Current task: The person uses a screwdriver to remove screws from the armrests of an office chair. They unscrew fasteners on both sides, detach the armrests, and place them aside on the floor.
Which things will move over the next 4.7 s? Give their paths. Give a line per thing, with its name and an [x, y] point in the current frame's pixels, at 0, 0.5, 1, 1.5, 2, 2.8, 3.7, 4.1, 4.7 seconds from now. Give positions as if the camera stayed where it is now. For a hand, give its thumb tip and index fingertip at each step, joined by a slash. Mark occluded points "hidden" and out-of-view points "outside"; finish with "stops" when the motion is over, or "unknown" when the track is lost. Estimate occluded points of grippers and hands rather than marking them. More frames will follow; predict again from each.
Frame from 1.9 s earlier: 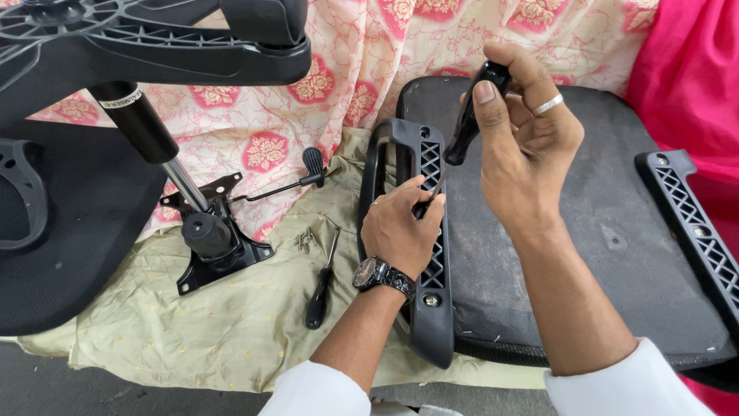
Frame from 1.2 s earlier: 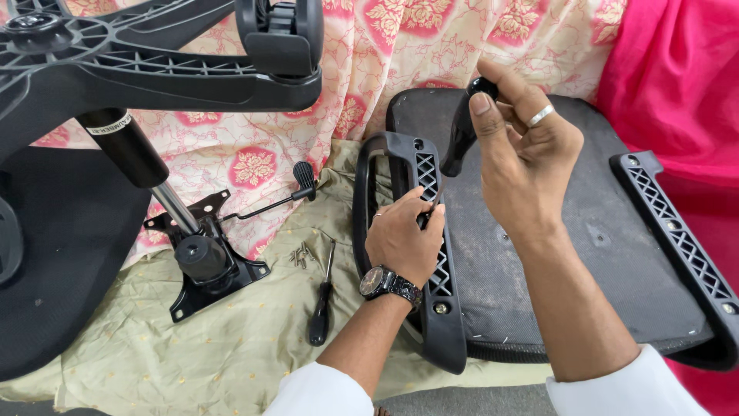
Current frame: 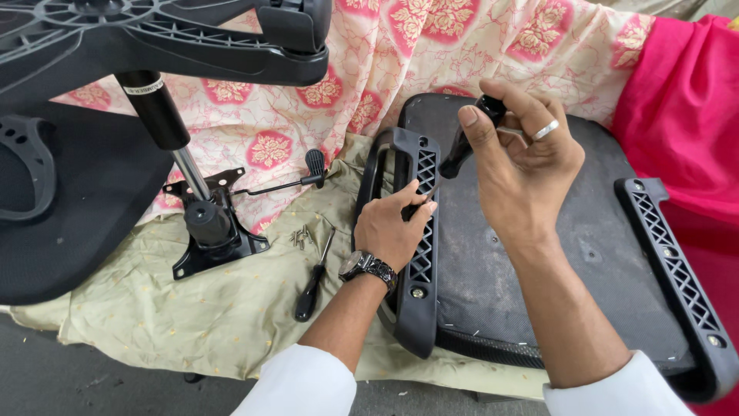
left hand: [432, 204]/[419, 185] [431, 202]/[420, 194] [430, 203]/[421, 198] stops
right hand: [466, 111]/[486, 81] [461, 119]/[483, 88] [464, 103]/[471, 78] [462, 104]/[467, 82] [475, 95]/[482, 66] [499, 105]/[492, 80] [487, 98]/[495, 72] [476, 109]/[494, 86] [497, 112]/[502, 82]

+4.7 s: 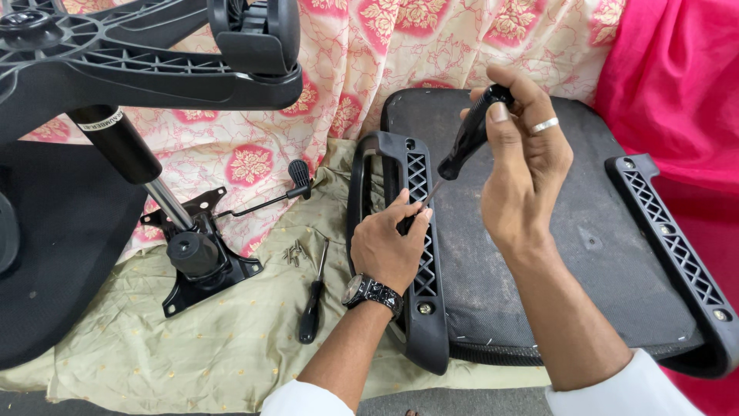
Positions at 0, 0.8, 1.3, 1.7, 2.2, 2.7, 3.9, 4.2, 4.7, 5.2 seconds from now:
large black-handled screwdriver: [455, 159] [455, 162] [453, 163] [453, 162] [462, 161] [450, 161] [449, 161] [532, 154] [486, 229] [489, 230]
left hand: [426, 211]/[418, 206] [424, 212]/[416, 206] [424, 210]/[416, 203] [422, 211]/[416, 203] [422, 212]/[415, 204] [420, 212]/[413, 206] [423, 212]/[416, 203] [422, 216]/[415, 206] [420, 207]/[422, 213] [437, 205]/[437, 207]
right hand: [494, 112]/[495, 78] [482, 106]/[496, 69] [457, 123]/[487, 80] [454, 132]/[489, 90] [466, 120]/[497, 76] [458, 115]/[481, 75] [476, 115]/[496, 72] [590, 73]/[592, 40] [490, 170]/[476, 163] [488, 172]/[473, 165]

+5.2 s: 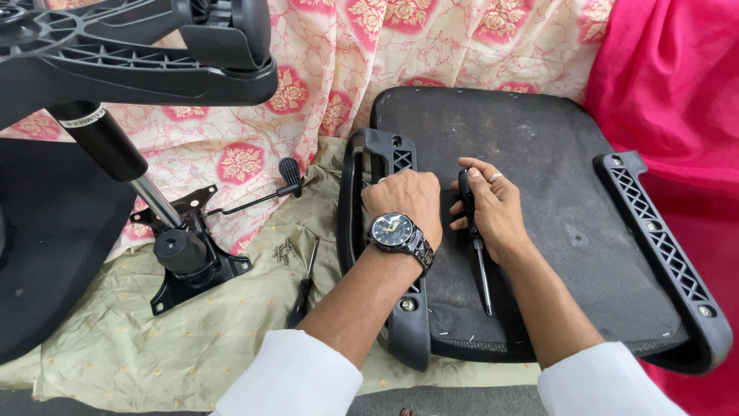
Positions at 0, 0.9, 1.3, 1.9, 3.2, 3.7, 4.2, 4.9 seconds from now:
large black-handled screwdriver: [473, 228] [471, 227] [469, 228] [467, 228] [471, 226] [475, 225] [472, 226] [454, 214]
left hand: [420, 203]/[421, 204] [445, 214]/[405, 161] [437, 196]/[410, 160] [408, 195]/[394, 176] [264, 291]/[266, 288] [273, 275]/[273, 268] [285, 247]/[288, 241] [426, 260]/[382, 194]

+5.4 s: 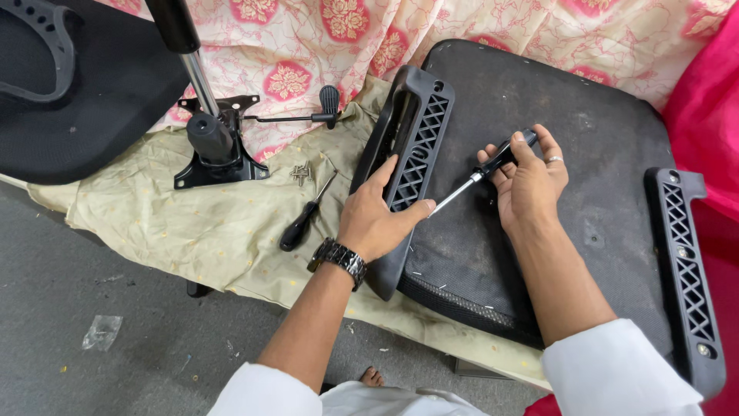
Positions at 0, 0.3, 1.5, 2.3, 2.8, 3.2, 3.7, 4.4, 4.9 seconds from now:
large black-handled screwdriver: [487, 168] [494, 158] [445, 177] [409, 180] [408, 175] [403, 179] [409, 177] [403, 182] [413, 185]
silver screw: [396, 235] [396, 235] [387, 229] [378, 227] stops
left hand: [429, 213]/[389, 155] [431, 273]/[371, 186] [423, 282]/[370, 191] [420, 269]/[370, 187] stops
right hand: [517, 136]/[535, 125] [530, 131]/[551, 128] [460, 135]/[544, 87] [413, 132]/[467, 88] [424, 120]/[464, 75] [424, 131]/[459, 84] [431, 116]/[458, 82] [420, 133]/[451, 98] [456, 132]/[475, 91]

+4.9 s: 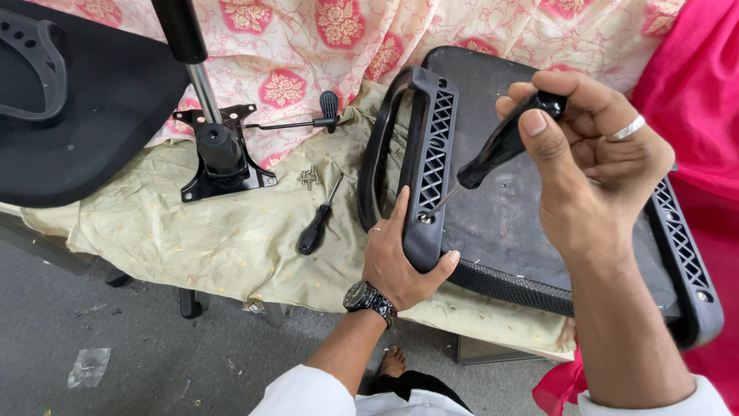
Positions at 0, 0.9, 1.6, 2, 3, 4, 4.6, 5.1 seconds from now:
left hand: [453, 256]/[400, 186] [453, 257]/[399, 184] [455, 256]/[401, 183] [458, 259]/[401, 184] [457, 259]/[397, 185] [434, 227]/[396, 191] [419, 196]/[396, 197] [434, 188]/[398, 211]
right hand: [527, 110]/[543, 74] [516, 129]/[544, 75] [500, 129]/[523, 79] [495, 113]/[530, 75] [496, 116]/[531, 85] [498, 112]/[542, 77] [506, 116]/[552, 78] [501, 120]/[545, 82]

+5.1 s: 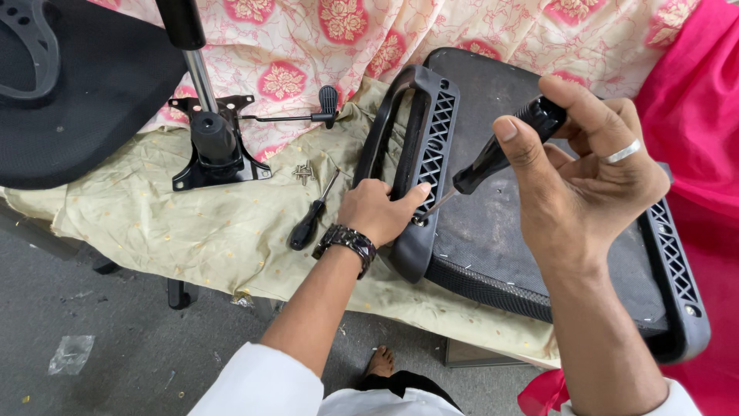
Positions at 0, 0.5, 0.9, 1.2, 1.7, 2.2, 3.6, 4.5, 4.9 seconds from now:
left hand: [429, 190]/[391, 212] [427, 171]/[415, 195] [430, 169]/[420, 191] [430, 172]/[416, 192] [432, 174]/[407, 195] stops
right hand: [499, 125]/[546, 88] [497, 120]/[543, 77] [494, 119]/[531, 78] [516, 124]/[539, 83] [519, 115]/[544, 83] [531, 119]/[545, 88] [534, 129]/[555, 89] [527, 117]/[537, 90] [502, 123]/[532, 91]

